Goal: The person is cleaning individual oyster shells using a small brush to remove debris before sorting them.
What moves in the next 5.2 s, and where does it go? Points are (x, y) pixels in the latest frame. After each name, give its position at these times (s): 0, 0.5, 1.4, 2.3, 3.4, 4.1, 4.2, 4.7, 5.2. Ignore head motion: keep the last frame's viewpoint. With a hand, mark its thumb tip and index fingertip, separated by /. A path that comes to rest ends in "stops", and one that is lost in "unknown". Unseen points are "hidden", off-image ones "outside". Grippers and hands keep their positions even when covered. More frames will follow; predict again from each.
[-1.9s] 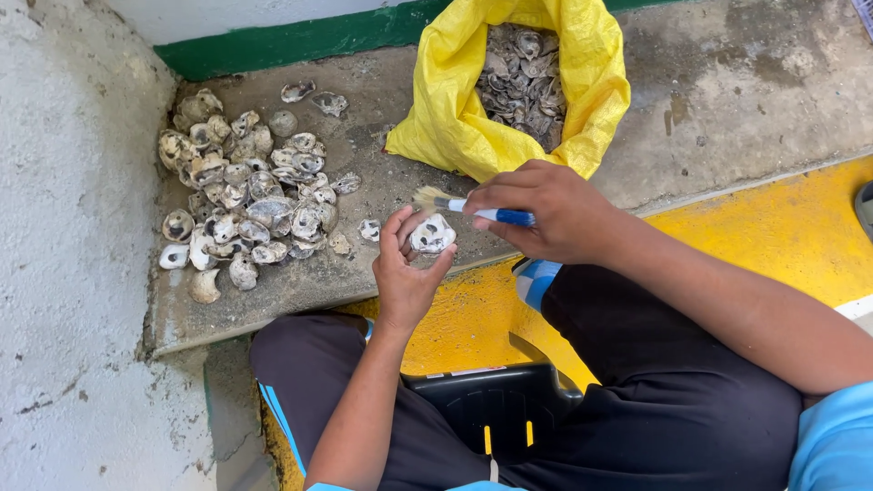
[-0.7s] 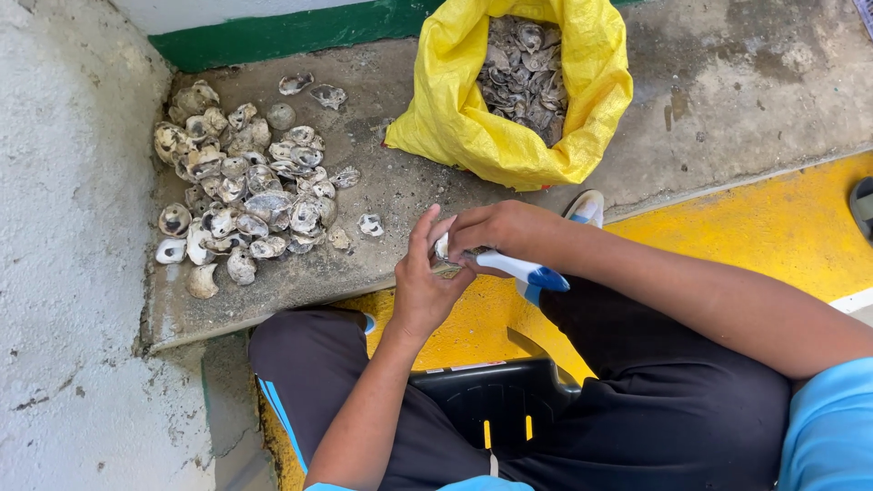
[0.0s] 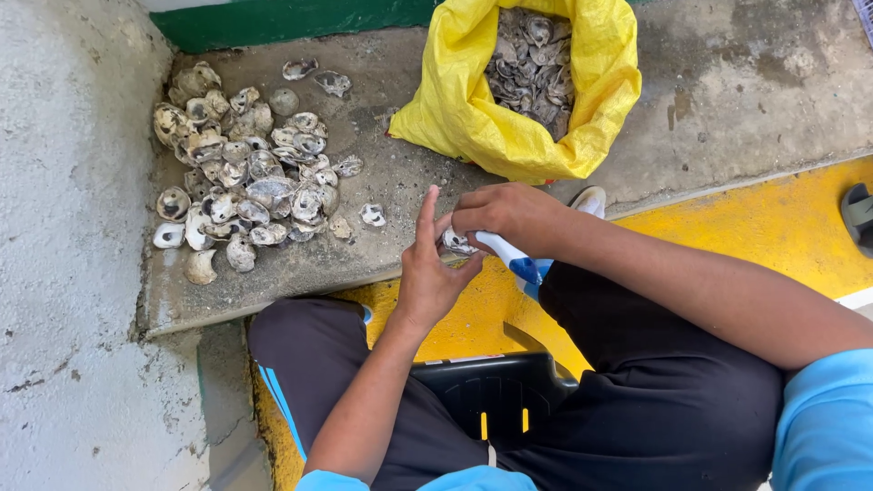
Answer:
small blue and white brush: (496, 247) (531, 221) (508, 225) (518, 242) (511, 222) (523, 203) (517, 207) (524, 193) (522, 200)
left hand: (483, 254)/(431, 186) (488, 265)/(449, 188) (487, 271)/(448, 188) (488, 264)/(449, 189) (495, 263)/(453, 188) (486, 258)/(447, 191) (484, 255)/(449, 195) stops
right hand: (476, 247)/(467, 235) (497, 249)/(478, 234) (479, 253)/(477, 244) (479, 248)/(480, 240) (481, 247)/(483, 236) (482, 240)/(486, 229) (479, 238)/(485, 227) (477, 234)/(478, 220) (473, 230)/(474, 222)

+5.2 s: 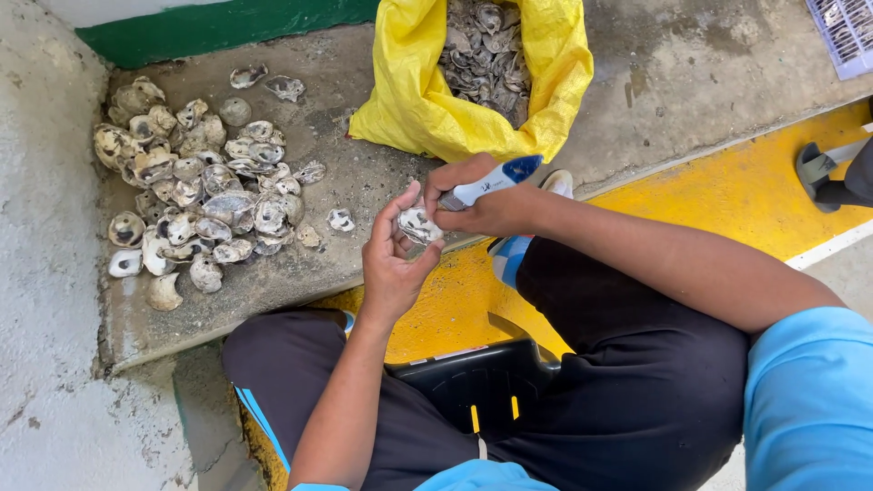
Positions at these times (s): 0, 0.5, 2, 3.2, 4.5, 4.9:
white oyster shell with dark spots: (417, 226) (414, 222) (411, 224) (429, 234) (451, 252) (445, 254)
small blue and white brush: (482, 187) (482, 185) (482, 198) (484, 189) (491, 217) (477, 223)
left hand: (441, 242)/(413, 191) (439, 239)/(411, 187) (437, 239)/(409, 189) (451, 256)/(424, 193) (464, 272)/(434, 207) (456, 272)/(424, 203)
right hand: (436, 222)/(436, 213) (438, 235)/(438, 227) (445, 247)/(436, 225) (436, 226)/(436, 212) (449, 245)/(439, 226) (449, 253)/(448, 235)

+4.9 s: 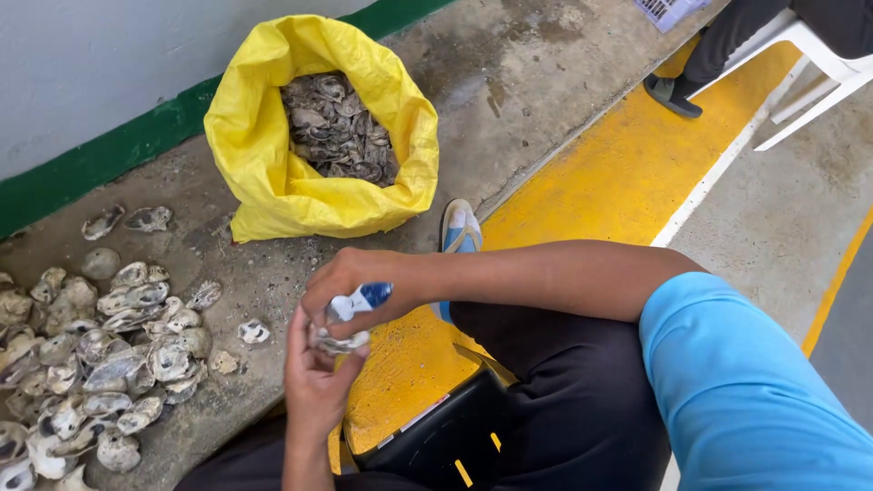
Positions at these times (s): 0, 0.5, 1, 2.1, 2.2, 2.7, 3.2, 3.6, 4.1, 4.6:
white oyster shell with dark spots: (341, 340) (320, 336) (320, 333) (303, 325) (302, 325) (300, 320) (301, 319) (297, 318) (310, 315) (298, 311)
small blue and white brush: (352, 304) (353, 302) (365, 271) (350, 284) (343, 279) (349, 277) (346, 287) (352, 280) (357, 304) (341, 264)
left hand: (366, 347)/(311, 293) (349, 341)/(281, 293) (321, 348)/(300, 285) (319, 338)/(296, 288) (322, 336)/(296, 290) (323, 329)/(294, 283) (322, 329)/(295, 286) (322, 327)/(292, 282) (325, 325)/(302, 280) (327, 316)/(295, 278)
right hand: (335, 344)/(327, 328) (344, 341)/(335, 327) (335, 331)/(323, 320) (315, 328)/(309, 311) (317, 337)/(313, 316) (312, 329)/(311, 310) (316, 329)/(314, 313) (320, 340)/(318, 321) (318, 310)/(313, 297) (316, 332)/(316, 316)

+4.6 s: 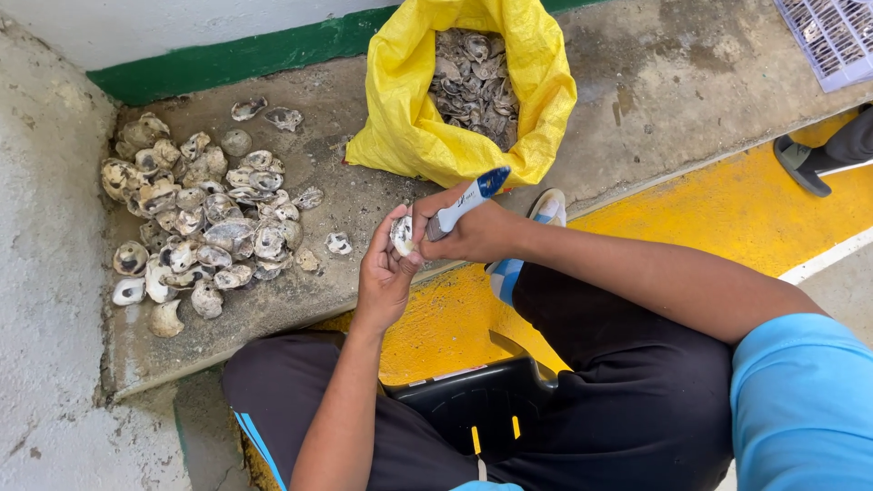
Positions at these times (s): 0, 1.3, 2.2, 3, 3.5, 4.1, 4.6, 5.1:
white oyster shell with dark spots: (402, 236) (415, 241) (412, 248) (417, 249) (428, 245) (423, 241) (412, 240) (415, 241)
small blue and white brush: (461, 206) (463, 197) (452, 202) (458, 195) (453, 214) (468, 180) (458, 204) (457, 212)
left hand: (422, 252)/(403, 208) (429, 255)/(421, 215) (434, 252)/(426, 214) (439, 254)/(426, 213) (435, 253)/(426, 212) (428, 254)/(423, 208) (416, 250)/(417, 209) (407, 248)/(427, 222)
right hand: (417, 258)/(422, 244) (425, 259)/(425, 243) (420, 252)/(422, 242) (428, 250)/(428, 241) (422, 237)/(426, 225) (429, 232)/(428, 217) (423, 242)/(423, 233) (421, 245)/(423, 235)

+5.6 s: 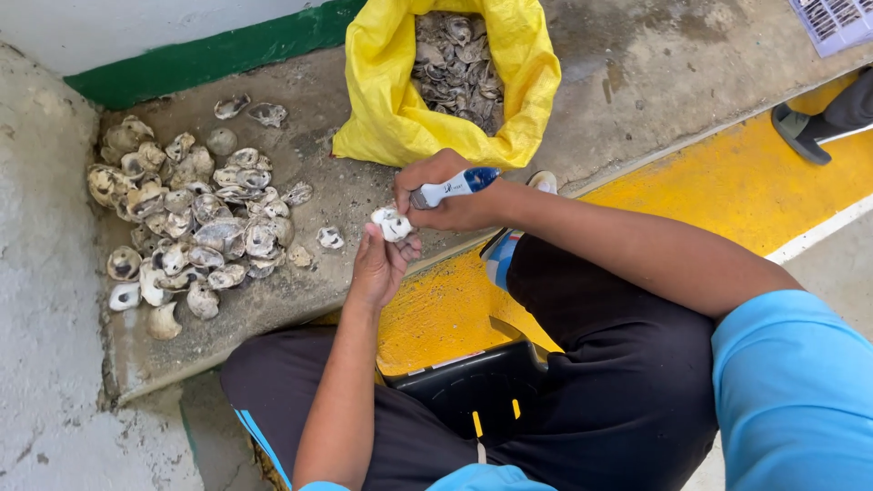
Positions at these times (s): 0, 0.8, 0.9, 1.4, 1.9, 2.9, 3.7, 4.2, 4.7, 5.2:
white oyster shell with dark spots: (391, 224) (386, 224) (389, 230) (364, 261) (342, 232) hidden (344, 250) (360, 247) (358, 243) (365, 237)
small blue and white brush: (445, 191) (436, 206) (436, 202) (458, 172) (443, 170) (415, 176) (400, 197) (408, 204) (402, 204) (412, 187)
left hand: (368, 226)/(399, 215) (363, 221)/(402, 218) (366, 226)/(403, 217) (347, 247)/(393, 244) (358, 234)/(323, 228) (349, 196)/(355, 224) (332, 228)/(349, 233) (361, 260)/(350, 227) (363, 257)/(341, 221) (374, 253)/(351, 213)
right hand: (405, 230)/(404, 218) (412, 232)/(407, 221) (414, 229)/(409, 217) (424, 209)/(426, 195) (407, 189)/(414, 183) (396, 205)/(386, 194) (394, 215)/(388, 207) (400, 225)/(389, 220) (388, 229)/(375, 227) (402, 210)/(391, 202)

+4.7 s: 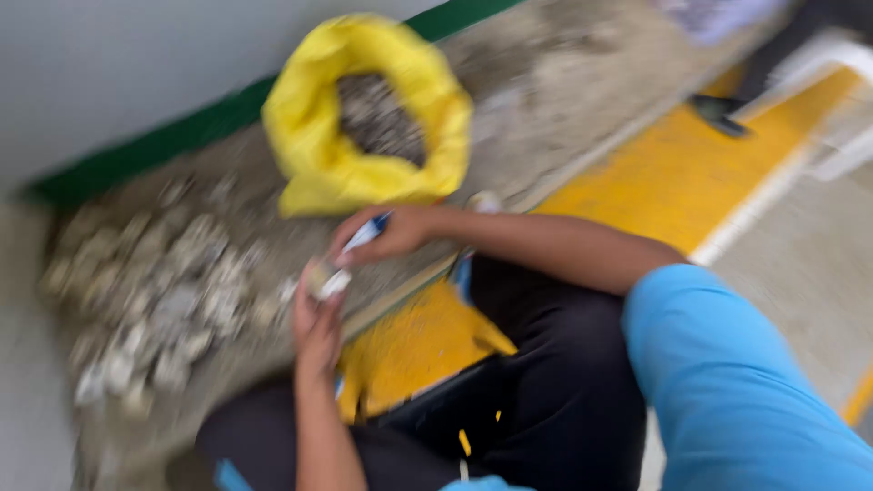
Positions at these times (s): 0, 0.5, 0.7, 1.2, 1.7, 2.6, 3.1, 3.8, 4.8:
small blue and white brush: (357, 240) (363, 223) (366, 239) (359, 239) (374, 236) (370, 228) (385, 233) (373, 243) (372, 250)
right hand: (346, 264)/(337, 265) (357, 245)/(348, 240) (361, 259)/(354, 257) (354, 254)/(342, 248) (374, 254)/(368, 252) (362, 247)/(353, 244) (383, 249)/(375, 249) (373, 262)/(360, 260) (370, 269)/(356, 271)

